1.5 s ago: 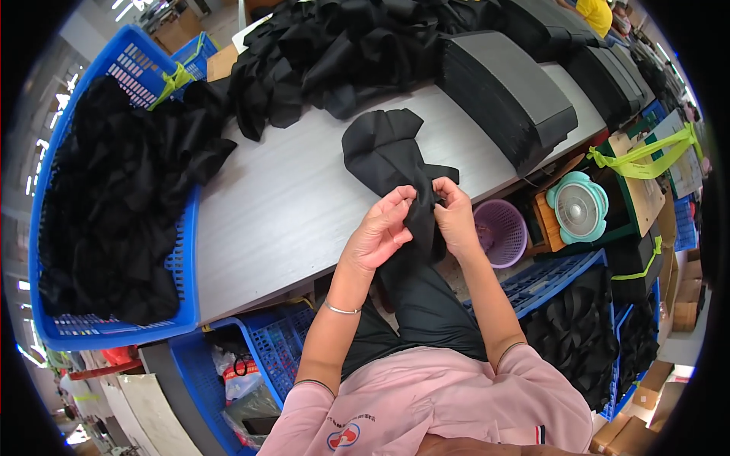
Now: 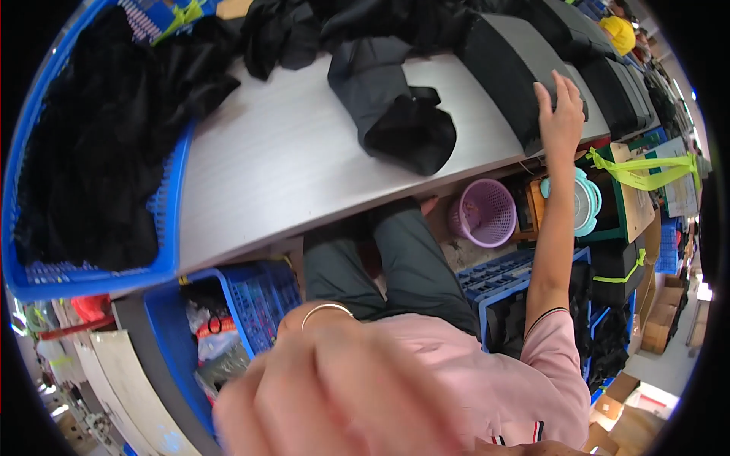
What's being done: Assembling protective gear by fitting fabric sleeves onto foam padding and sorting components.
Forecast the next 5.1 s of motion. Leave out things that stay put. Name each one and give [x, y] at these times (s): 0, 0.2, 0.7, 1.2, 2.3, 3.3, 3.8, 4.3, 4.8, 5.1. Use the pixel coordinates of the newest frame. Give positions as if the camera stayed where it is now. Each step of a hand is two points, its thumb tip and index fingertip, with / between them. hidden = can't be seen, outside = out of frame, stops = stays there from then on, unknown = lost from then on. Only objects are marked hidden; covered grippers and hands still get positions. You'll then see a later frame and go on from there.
black fabric sleeve with strap loop: [390, 105] [390, 105] [390, 105] [390, 105] [408, 115] [451, 157] [444, 156] [440, 147] [439, 149] [421, 144]
dark gray foam padding sheet: [532, 57] [532, 57] [477, 167] [461, 237] hidden hidden hidden hidden hidden hidden
left hand: outside outside [434, 232]/[438, 213] [433, 248]/[489, 233] [429, 198]/[440, 191] [427, 237]/[441, 196] [424, 237]/[433, 198] [398, 232]/[393, 197] [397, 223]/[403, 206] [406, 232]/[413, 222]
right hand: [540, 86]/[555, 73] [548, 88]/[549, 85] [466, 229]/[469, 216] [456, 306]/[453, 300] [437, 212]/[440, 182] [468, 180]/[451, 166] [457, 181]/[442, 173] [420, 187]/[426, 165] [397, 203]/[399, 184] [403, 210]/[402, 193]

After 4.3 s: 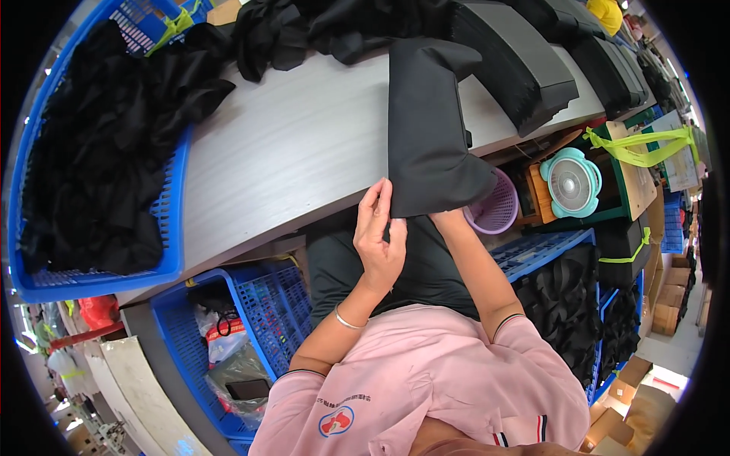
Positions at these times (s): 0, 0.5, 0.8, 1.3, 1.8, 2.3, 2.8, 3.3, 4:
black fabric sleeve with strap loop: [431, 131] [432, 134] [413, 131] [413, 144] [406, 170] [412, 225] [401, 225] [420, 238] [540, 302]
dark gray foam padding sheet: hidden hidden hidden hidden hidden [416, 181] [396, 187] hidden hidden
left hand: [396, 218]/[388, 183] [396, 211]/[401, 194] [405, 220]/[412, 210] [407, 225]/[401, 205] [365, 208]/[368, 197] [381, 230]/[390, 219] [396, 226]/[389, 210] [409, 238]/[403, 220] [419, 237]/[417, 222]
right hand: [416, 174]/[420, 151] [394, 191]/[394, 172] [400, 197]/[398, 181] [394, 203]/[399, 206] [393, 244]/[393, 233] [441, 224]/[444, 227] [428, 234]/[430, 221] [439, 220]/[458, 218] [550, 306]/[563, 307]

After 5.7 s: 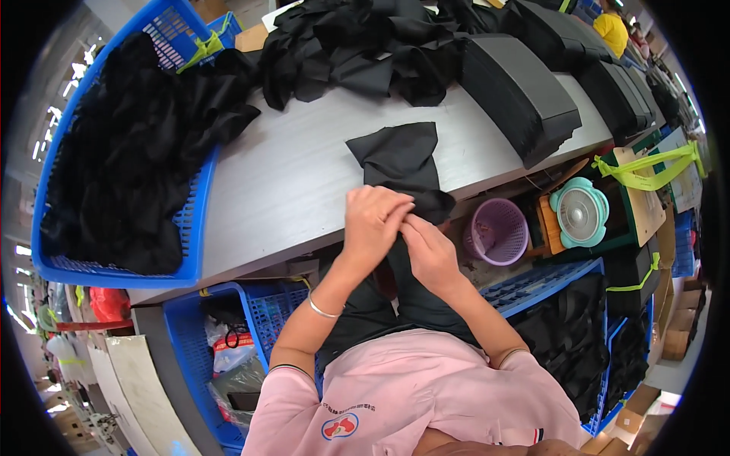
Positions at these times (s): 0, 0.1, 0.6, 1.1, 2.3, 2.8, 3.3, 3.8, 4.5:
black fabric sleeve with strap loop: [401, 169] [400, 172] [453, 229] [445, 246] [416, 198] [407, 217] [413, 278] [421, 264] [357, 277]
left hand: [406, 209]/[405, 195] [431, 236]/[430, 230] [454, 293]/[454, 292] [407, 200]/[402, 192] [388, 166]/[397, 169] [386, 181]/[394, 182] [362, 203]/[388, 215] [403, 273]/[414, 245] [340, 176]/[341, 166]
right hand: [405, 236]/[404, 228] [407, 243]/[405, 234] [445, 156]/[435, 168] [419, 193]/[411, 175] [406, 202]/[397, 188] [433, 230]/[453, 199] [438, 230]/[426, 225] [380, 283]/[375, 278] [396, 248]/[403, 239]

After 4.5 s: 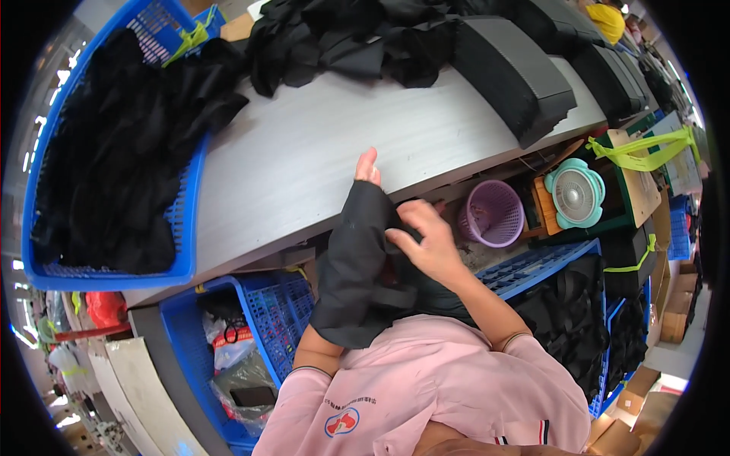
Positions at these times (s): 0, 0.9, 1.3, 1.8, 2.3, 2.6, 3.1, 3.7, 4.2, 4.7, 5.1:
black fabric sleeve with strap loop: [356, 264] [365, 228] [345, 184] [353, 159] [362, 144] [366, 143] [368, 147] [369, 134] stops
dark gray foam padding sheet: [521, 57] [521, 57] [521, 57] [521, 57] [521, 57] [521, 57] [521, 57] [521, 57] [518, 51] [458, 161] [461, 228]
left hand: [333, 162]/[333, 152] [384, 229]/[385, 206] [354, 216]/[354, 195] [307, 195]/[289, 181] [369, 184]/[369, 171] [396, 182]/[384, 168] [375, 181]/[370, 168] [339, 186]/[320, 164] [360, 197]/[334, 175] [429, 214]/[459, 210] [464, 238]/[486, 219]
right hand: [394, 232]/[401, 223] [413, 189]/[418, 165] [414, 142]/[417, 139] [403, 188]/[397, 181] [389, 174]/[390, 162] [390, 179]/[387, 163] [396, 160]/[389, 163] [432, 160]/[436, 131] [526, 75]/[530, 72] [463, 224]/[471, 222] [471, 289]/[474, 287]

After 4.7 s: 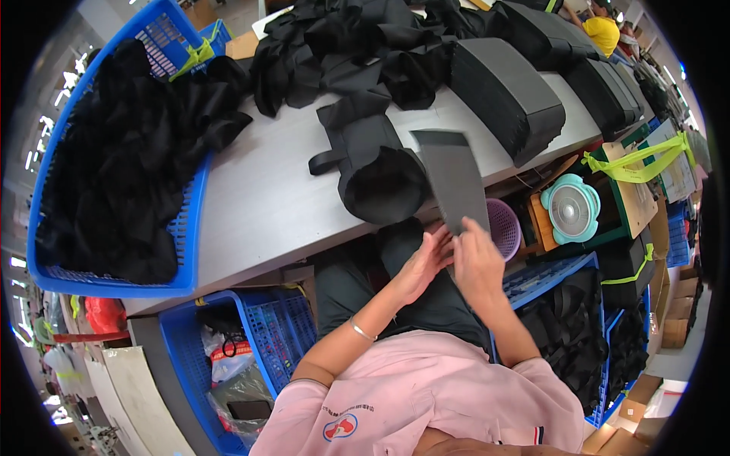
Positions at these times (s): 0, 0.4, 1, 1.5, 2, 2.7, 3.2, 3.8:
black fabric sleeve with strap loop: [370, 160] [370, 160] [370, 160] [411, 171] [432, 176] [421, 180] [417, 161] [403, 168]
dark gray foam padding sheet: [453, 180] [456, 245] [419, 237] hidden hidden hidden hidden hidden
left hand: [424, 232]/[454, 228] [458, 254]/[480, 236] [358, 216]/[353, 193] [431, 249]/[452, 237] [424, 248]/[405, 204] [421, 257]/[420, 214] [376, 243]/[376, 221] [401, 248]/[405, 243]
right hand: [457, 241]/[465, 239] [466, 304]/[468, 302] [447, 274]/[447, 249] [417, 225]/[420, 210] [461, 202]/[441, 185] [444, 210]/[425, 204] [413, 213]/[420, 191] [388, 247]/[386, 229]

